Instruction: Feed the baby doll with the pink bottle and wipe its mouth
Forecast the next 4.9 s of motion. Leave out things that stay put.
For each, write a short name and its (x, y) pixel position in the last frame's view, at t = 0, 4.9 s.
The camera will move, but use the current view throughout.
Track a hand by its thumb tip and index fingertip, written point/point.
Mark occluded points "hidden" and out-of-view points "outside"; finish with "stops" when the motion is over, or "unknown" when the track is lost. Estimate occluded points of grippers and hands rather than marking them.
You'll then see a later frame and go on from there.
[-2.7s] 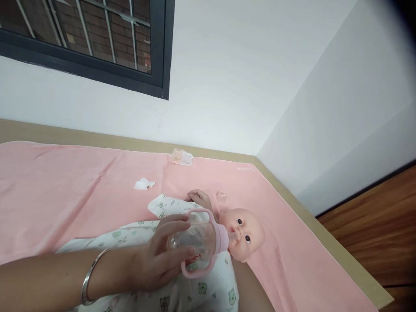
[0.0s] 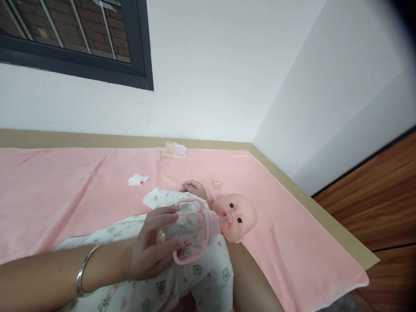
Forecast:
baby doll in white printed onesie: (182, 260) (172, 250)
baby bottle with pink handles: (190, 231) (180, 171)
left hand: (176, 239)/(177, 244) (177, 209)/(174, 206)
right hand: (184, 187)/(183, 186) (237, 185)/(224, 183)

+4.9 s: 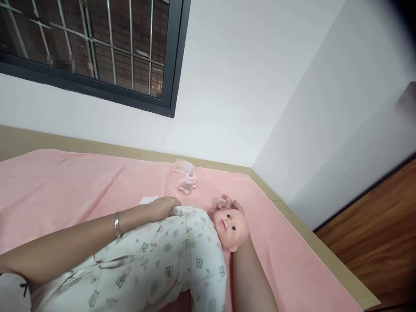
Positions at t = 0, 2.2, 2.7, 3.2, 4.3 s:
baby doll in white printed onesie: (176, 251) (170, 243) stops
baby bottle with pink handles: (188, 184) (188, 184) (188, 184) (188, 184) (205, 187)
clear bottle cap: hidden (217, 200) (217, 200) (210, 193) hidden
left hand: (182, 217)/(179, 214) (143, 198)/(141, 194) (139, 200)/(141, 197) (138, 198)/(141, 197) (135, 197)/(140, 197)

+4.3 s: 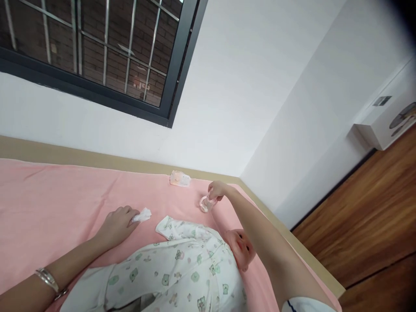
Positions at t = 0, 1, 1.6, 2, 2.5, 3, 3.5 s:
baby bottle with pink handles: (208, 202) (217, 205) (223, 211) (227, 215) (210, 205) (213, 206) (213, 206)
right hand: (211, 201)/(209, 195) (202, 193)/(205, 191) unknown

